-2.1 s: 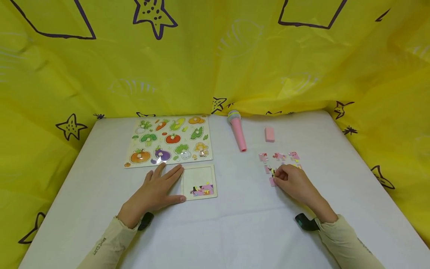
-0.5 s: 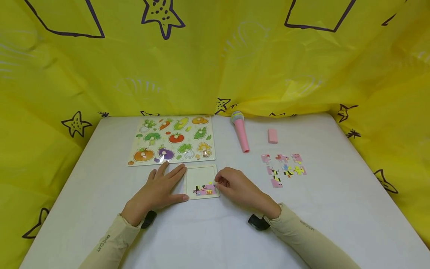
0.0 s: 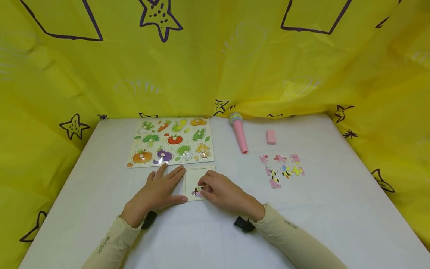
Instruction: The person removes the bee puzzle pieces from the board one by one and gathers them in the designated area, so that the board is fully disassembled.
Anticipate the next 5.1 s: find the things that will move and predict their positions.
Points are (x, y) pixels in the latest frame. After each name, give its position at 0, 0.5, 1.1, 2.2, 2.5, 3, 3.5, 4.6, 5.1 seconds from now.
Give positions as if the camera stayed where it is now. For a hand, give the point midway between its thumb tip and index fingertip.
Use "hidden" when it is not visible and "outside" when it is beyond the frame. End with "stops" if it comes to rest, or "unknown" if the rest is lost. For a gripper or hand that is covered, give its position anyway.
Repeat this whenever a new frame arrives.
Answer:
pink puzzle piece with black bee markings: (198, 191) (199, 192) (199, 193) (209, 188) (220, 184) (236, 182) (249, 182) (286, 181) (291, 183)
right hand: (204, 190) (205, 193) (205, 194) (216, 186) (227, 181) (243, 181) (256, 181) (288, 182) (296, 182)

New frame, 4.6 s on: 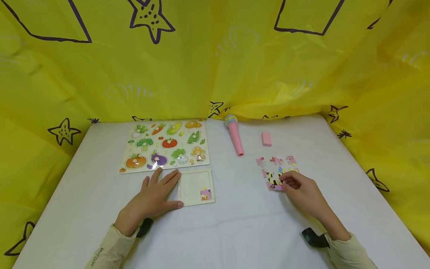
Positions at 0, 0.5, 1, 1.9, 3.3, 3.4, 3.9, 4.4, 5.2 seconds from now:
right hand: (284, 184) (293, 184) (293, 186) (291, 186) (247, 184) (242, 186) (222, 189) (210, 192) (206, 198)

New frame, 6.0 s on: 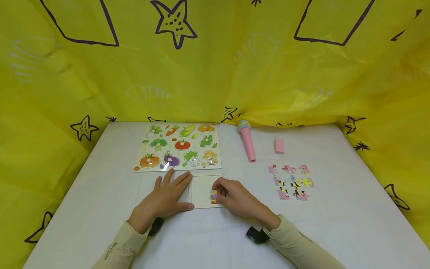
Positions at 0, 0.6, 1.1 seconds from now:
pink corner puzzle piece with orange patch: (216, 197) (235, 195) (271, 190)
right hand: (217, 196) (237, 192) (273, 186)

